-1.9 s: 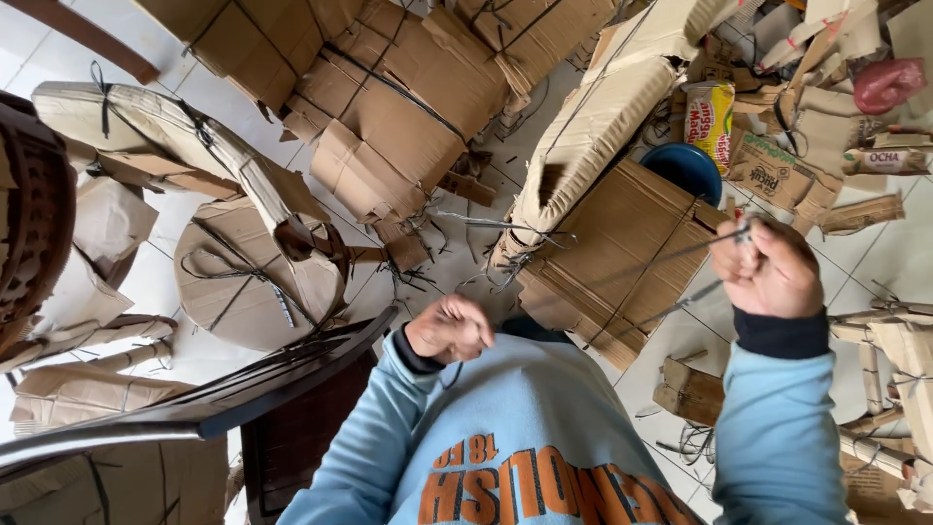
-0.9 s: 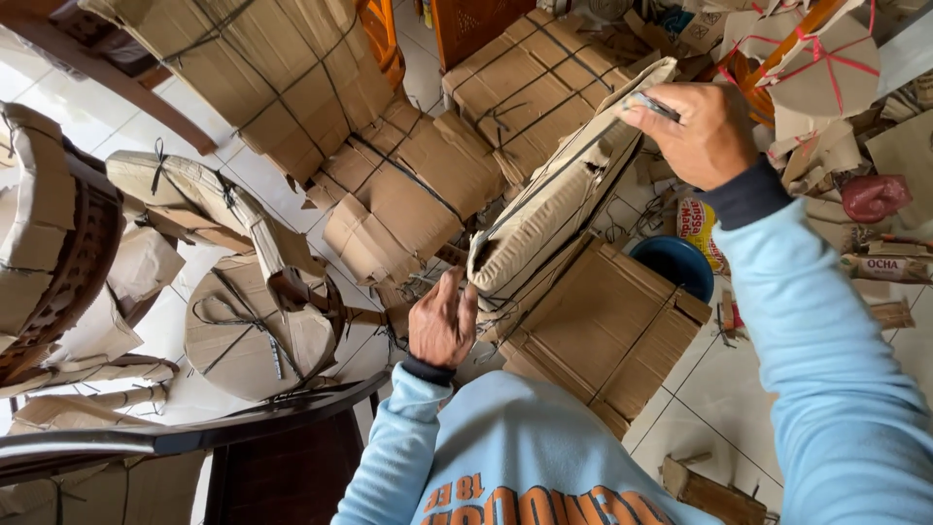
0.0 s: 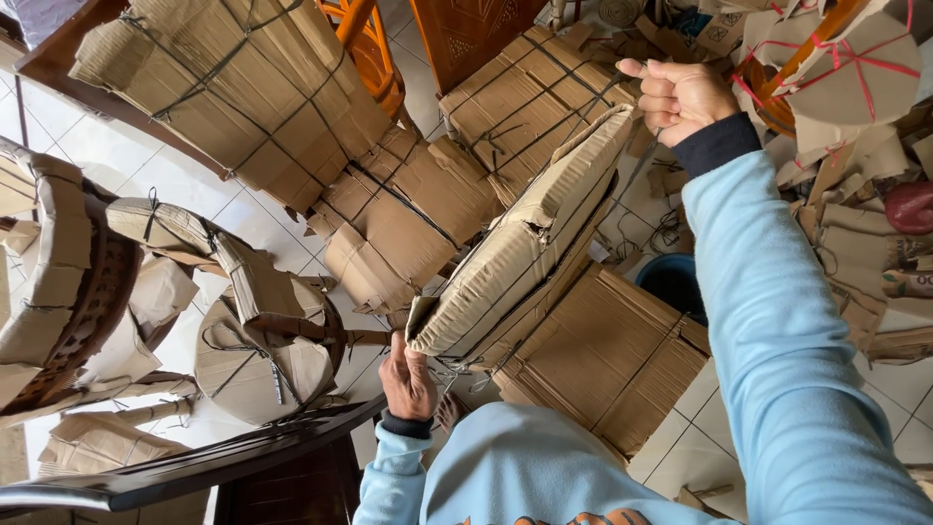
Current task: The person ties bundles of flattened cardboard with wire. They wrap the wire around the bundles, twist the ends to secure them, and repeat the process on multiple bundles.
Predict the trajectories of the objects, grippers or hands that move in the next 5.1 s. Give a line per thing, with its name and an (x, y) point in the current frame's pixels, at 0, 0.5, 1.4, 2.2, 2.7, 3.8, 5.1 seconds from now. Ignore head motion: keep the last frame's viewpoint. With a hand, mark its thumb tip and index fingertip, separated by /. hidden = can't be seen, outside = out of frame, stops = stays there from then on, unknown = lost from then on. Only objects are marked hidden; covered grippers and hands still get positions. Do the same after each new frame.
gray plastic tying string: (532, 182) (628, 126) (593, 215) (432, 266) (444, 274) (490, 383) (513, 383)
left hand: (412, 351)/(424, 345) (406, 359)/(399, 320) (385, 371)/(379, 340) (323, 290)/(338, 305) (362, 307)/(364, 315) (507, 413)/(508, 409) (490, 384)/(503, 390)
right hand: (649, 62)/(624, 64) (647, 105)/(628, 99) (586, 228)/(579, 224) (616, 250)/(619, 241) (602, 229)/(603, 220) (604, 226)/(601, 222) (559, 378)/(550, 374)

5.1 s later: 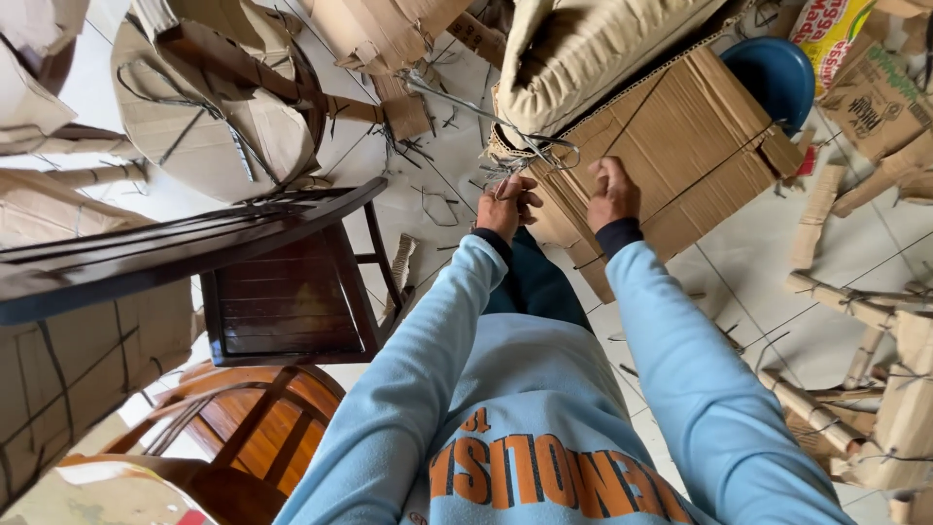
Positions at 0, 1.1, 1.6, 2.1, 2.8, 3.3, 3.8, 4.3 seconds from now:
gray plastic tying string: (547, 175) (536, 178) (510, 175) (503, 163) (504, 193) (495, 180) (514, 154) (505, 172)
left hand: (519, 173)/(533, 182) (529, 184)/(542, 195) (520, 194)/(521, 199) (497, 169)/(488, 177) (511, 173)/(506, 186) (512, 162)/(491, 178) (505, 159)/(498, 170) (509, 155)/(501, 163)
right hand: (605, 173)/(594, 168) (571, 200)/(568, 186) (515, 165)/(512, 183) (529, 172)/(526, 172) (526, 196)/(522, 209) (608, 225)/(569, 213) (595, 216)/(600, 198) (594, 224)/(593, 216)

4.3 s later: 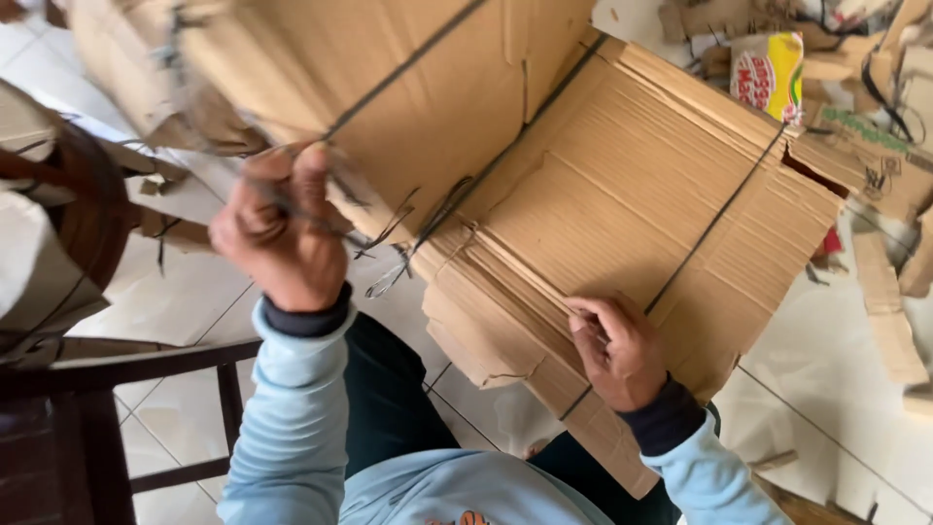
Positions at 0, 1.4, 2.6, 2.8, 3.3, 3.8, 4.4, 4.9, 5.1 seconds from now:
gray plastic tying string: (332, 182) (355, 169) (318, 159) (315, 161) (307, 166) (350, 178) (346, 146) (352, 133) (351, 131)
left hand: (326, 137)/(317, 163) (340, 153)/(341, 186) (302, 146)/(315, 167) (303, 157)/(310, 176) (303, 171)/(306, 186) (336, 165)/(327, 197) (238, 167)/(273, 194) (267, 129)/(286, 149) (269, 131)/(285, 152)
right hand: (572, 315)/(566, 299) (375, 183)/(379, 204) (391, 168)/(372, 135) (366, 168)/(324, 119) (313, 154)/(322, 150) (369, 175)/(382, 189) (422, 85)/(424, 121) (448, 47)/(460, 90) (429, 116)/(417, 117)

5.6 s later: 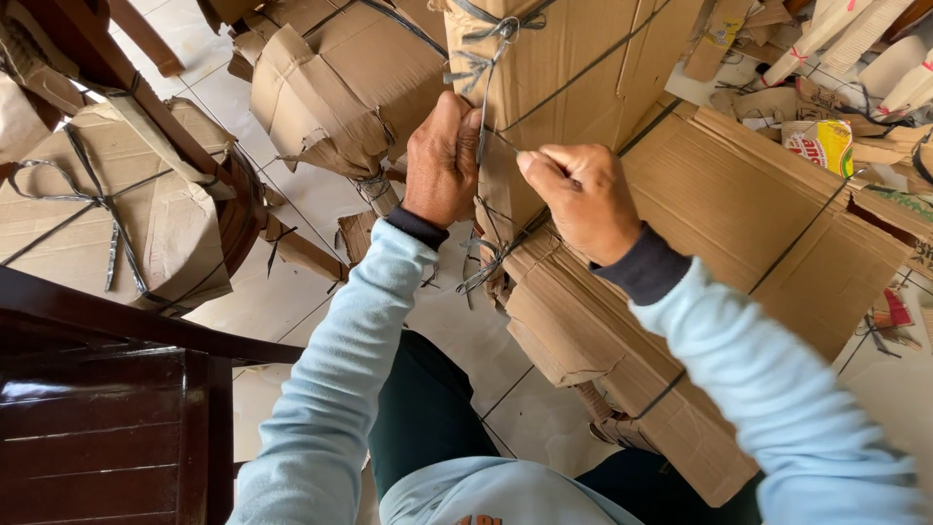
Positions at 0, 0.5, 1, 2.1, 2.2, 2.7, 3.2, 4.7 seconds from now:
gray plastic tying string: (497, 134) (507, 134) (499, 131) (500, 135) (498, 130) (504, 115) (494, 132) (485, 125)
left hand: (475, 114)/(466, 136) (484, 116)/(480, 129) (488, 136)/(491, 143) (504, 150)/(496, 163) (501, 154)/(498, 161) (486, 160)/(474, 174) (492, 156)/(494, 164) (497, 150)/(492, 151)
right hand: (524, 158)/(566, 195) (540, 147)/(563, 205) (544, 151)/(536, 187) (513, 147)/(517, 136) (489, 145)/(489, 126) (387, 128)/(395, 113) (435, 209)/(436, 226) (497, 171)/(482, 131)

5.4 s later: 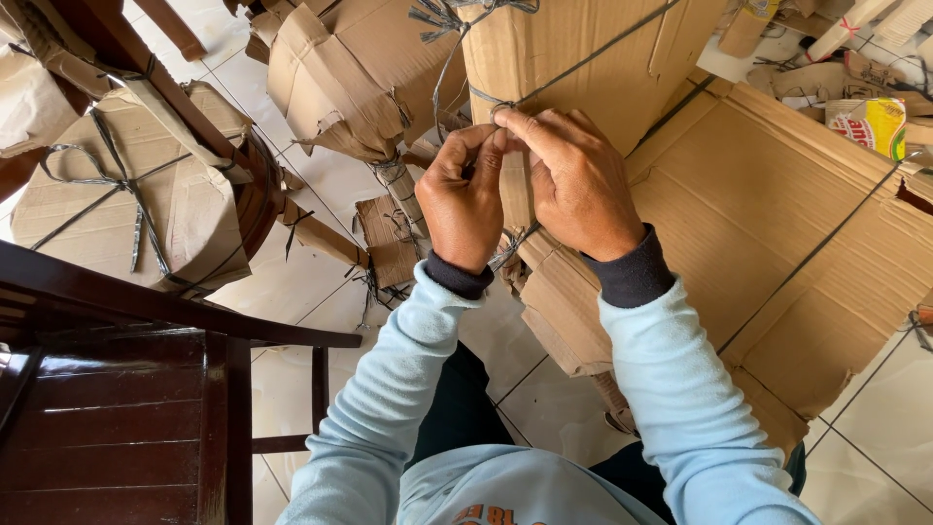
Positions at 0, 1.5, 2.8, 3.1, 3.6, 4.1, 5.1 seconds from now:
left hand: (498, 128)/(506, 127) (454, 120)/(452, 143) (493, 115)/(480, 111) (479, 112)/(483, 119) (472, 105)/(473, 116) (458, 111)/(469, 134) (455, 106)/(471, 138)
right hand: (541, 143)/(493, 108) (544, 101)/(543, 109) (564, 101)/(544, 105) (563, 115)/(546, 105) (552, 143)/(541, 108) (560, 97)/(542, 114) (541, 99)/(541, 131)

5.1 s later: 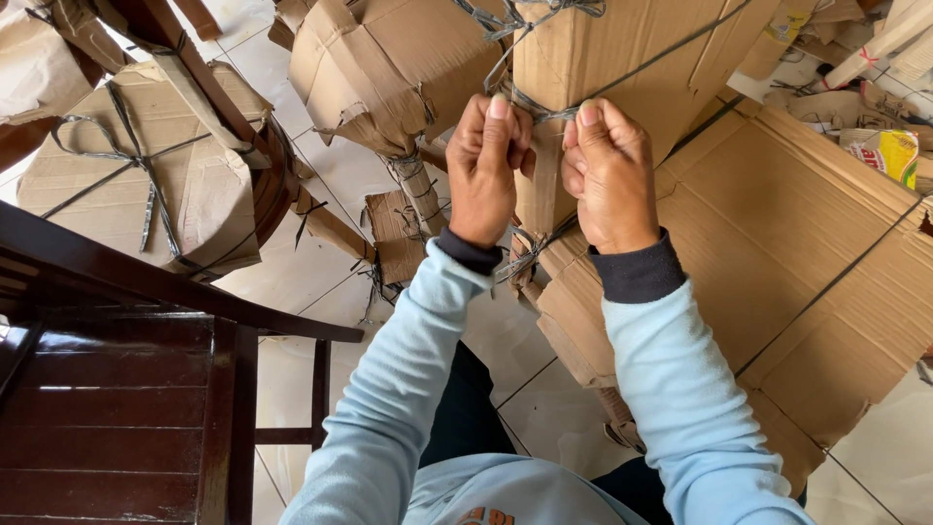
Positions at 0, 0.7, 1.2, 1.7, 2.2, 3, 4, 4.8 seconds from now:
gray plastic tying string: (548, 114) (543, 116) (537, 119) (551, 114) (561, 102) (561, 101) (540, 112) (577, 98)
left hand: (500, 106)/(512, 140) (516, 101)/(521, 138) (504, 112)/(514, 145) (506, 54)/(451, 4) (554, 43)/(554, 53) (560, 51)/(552, 72) (480, 83)/(485, 88) (570, 127)/(566, 140)
right hand: (582, 106)/(579, 137) (579, 125)/(569, 154) (575, 114)/(584, 154) (646, 89)/(621, 115) (574, 120)/(558, 93) (569, 108)/(540, 101) (660, 94)/(656, 95) (645, 86)/(611, 85)

